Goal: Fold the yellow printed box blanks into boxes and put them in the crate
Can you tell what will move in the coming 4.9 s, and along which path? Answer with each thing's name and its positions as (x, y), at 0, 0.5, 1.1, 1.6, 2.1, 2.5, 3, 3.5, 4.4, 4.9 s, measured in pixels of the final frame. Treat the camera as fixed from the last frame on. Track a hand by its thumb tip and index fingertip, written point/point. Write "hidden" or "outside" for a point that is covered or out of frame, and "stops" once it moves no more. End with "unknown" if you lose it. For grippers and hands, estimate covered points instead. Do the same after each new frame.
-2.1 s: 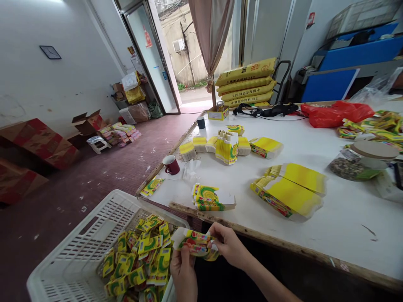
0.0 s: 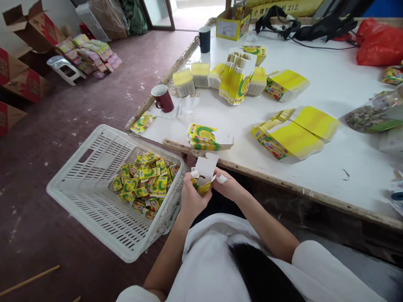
yellow printed box blank: (203, 175) (207, 168) (201, 171) (209, 180) (202, 179) (204, 180) (159, 169) hidden hidden hidden
yellow printed box blank: hidden hidden hidden hidden hidden hidden (205, 132) (203, 131) (189, 173) (191, 175)
left hand: (208, 186)/(195, 175) (201, 178)/(204, 171) (206, 181)/(192, 168) (214, 193)/(208, 174) (206, 187)/(199, 172) (207, 186)/(202, 173) (170, 178)/(148, 168) (193, 181)/(188, 172) (174, 172)/(177, 170) (203, 184)/(190, 173)
right hand: (217, 172)/(200, 173) (213, 175)/(213, 174) (213, 172)/(208, 171) (206, 184)/(200, 164) (207, 183)/(199, 177) (208, 186)/(204, 170) (211, 143)/(211, 139) (212, 141)/(212, 135) (209, 171)/(205, 171) (204, 179)/(198, 182)

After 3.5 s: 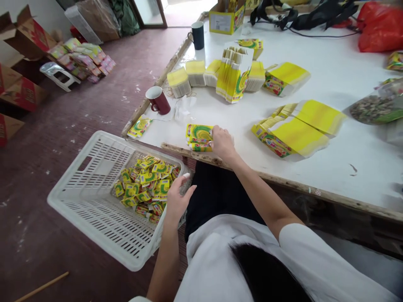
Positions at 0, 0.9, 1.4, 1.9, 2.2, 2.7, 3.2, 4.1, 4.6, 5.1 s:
yellow printed box blank: (201, 133) (189, 178) (192, 180) (200, 188) (200, 178) (200, 184) (200, 180) (160, 180) hidden hidden
yellow printed box blank: hidden hidden hidden hidden hidden hidden hidden (200, 134) (201, 141) (207, 139)
left hand: (194, 185)/(189, 176) (173, 178)/(177, 175) (204, 188)/(191, 177) (213, 193)/(190, 174) (208, 188)/(190, 172) (210, 194)/(196, 174) (206, 188)/(193, 173) (168, 188)/(139, 184) (188, 184)/(176, 176) (194, 186)/(189, 179)
right hand: (212, 142)/(211, 136) (210, 174)/(206, 175) (206, 184)/(199, 187) (199, 179)/(195, 184) (216, 177)/(202, 171) (200, 189)/(193, 171) (209, 180)/(200, 179) (196, 152)/(198, 123) (212, 152)/(199, 134) (217, 146)/(218, 140)

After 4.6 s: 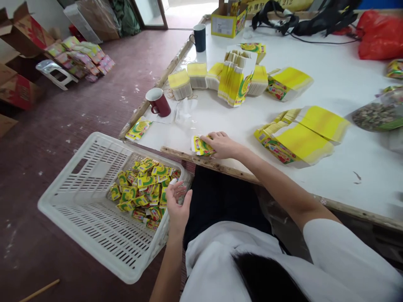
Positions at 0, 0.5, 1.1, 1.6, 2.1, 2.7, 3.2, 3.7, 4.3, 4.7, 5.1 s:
yellow printed box blank: (203, 145) (210, 143) (207, 136) (178, 189) (181, 198) (175, 200) (179, 198) (190, 188) (196, 182) (202, 206) (204, 185)
left hand: (189, 190)/(176, 182) (196, 193)/(190, 185) (205, 191)/(199, 181) (174, 187)/(184, 172) unknown
right hand: (214, 156)/(201, 137) (219, 150)/(221, 144) (219, 147)/(218, 138) (203, 187)/(201, 185) (202, 195)/(203, 191) (189, 210)/(197, 200) (193, 208)/(194, 199) (202, 192)/(200, 191) (208, 185)/(205, 185) (213, 199)/(205, 206) (216, 193)/(208, 191)

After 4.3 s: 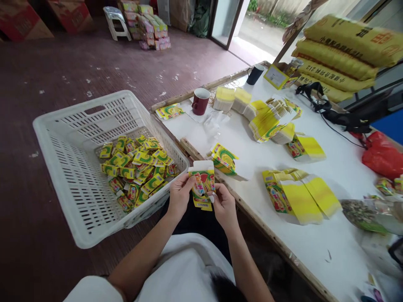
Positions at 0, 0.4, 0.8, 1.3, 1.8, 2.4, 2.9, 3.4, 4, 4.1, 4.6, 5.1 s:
yellow printed box blank: (203, 184) (197, 208) (206, 190) (210, 193) (215, 192) (213, 194) (213, 198) (205, 195) (205, 195) (204, 194) (211, 198) (212, 198)
left hand: (196, 176)/(197, 177) (204, 217)/(200, 179) (204, 201)/(199, 180) (213, 209)/(205, 181) (209, 200)/(208, 184) (210, 205)/(206, 185) (208, 211)/(210, 190) (206, 205)/(203, 186) (205, 205)/(205, 185) (204, 205)/(204, 185) (210, 207)/(207, 190) (213, 209)/(209, 190)
right hand: (211, 192)/(208, 191) (210, 207)/(200, 210) (214, 203)/(210, 197) (221, 186)/(216, 194) (213, 197)/(215, 194) (220, 204)/(207, 195) (213, 202)/(206, 183) (213, 201)/(210, 185) (212, 206)/(207, 192) (212, 203)/(206, 198) (219, 198)/(220, 181) (217, 196)/(219, 181)

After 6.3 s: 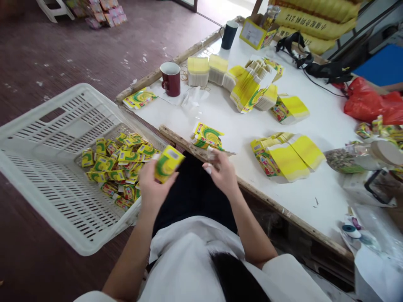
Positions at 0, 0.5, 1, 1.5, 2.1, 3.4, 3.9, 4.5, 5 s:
yellow printed box blank: (209, 136) (210, 135) (174, 171) (183, 170) (196, 172) (202, 180) (193, 178) stops
left hand: (177, 174)/(159, 159) (171, 168)/(160, 158) (169, 171)/(186, 158) (180, 168)/(179, 167) (200, 187)/(192, 168) (198, 191)/(196, 174) (192, 188)/(189, 170) (194, 187)/(189, 171) (187, 188)/(188, 168)
right hand: (205, 161)/(209, 149) (216, 144)/(220, 140) (190, 179)/(196, 175) (197, 172)/(196, 169) (205, 178)/(196, 181) (195, 181)/(187, 164) (198, 183)/(193, 164) (198, 188)/(193, 163) (196, 180)/(193, 160)

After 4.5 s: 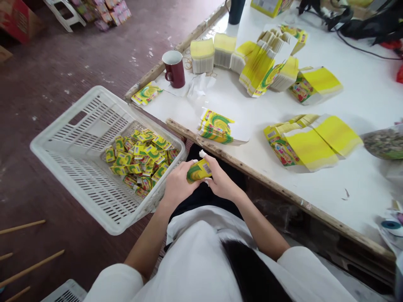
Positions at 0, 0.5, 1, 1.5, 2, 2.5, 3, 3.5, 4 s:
yellow printed box blank: (200, 170) (200, 169) (209, 171) (202, 167) (203, 167) (140, 159) hidden hidden hidden
yellow printed box blank: hidden hidden hidden hidden hidden (217, 124) (217, 123) (179, 163) (180, 165)
left hand: (202, 178)/(196, 163) (195, 179)/(195, 160) (204, 180)/(202, 163) (204, 177)/(196, 158) (207, 177)/(197, 158) (166, 165)/(135, 152) (193, 167)/(186, 156) (174, 163)/(190, 149) (165, 164)/(192, 155)
right hand: (206, 179)/(199, 154) (202, 171)/(199, 151) (205, 167)/(203, 154) (205, 169)/(204, 148) (207, 161)/(201, 151) (228, 133)/(229, 128) (224, 132)/(228, 127) (198, 173)/(202, 168) (187, 182)/(196, 176)

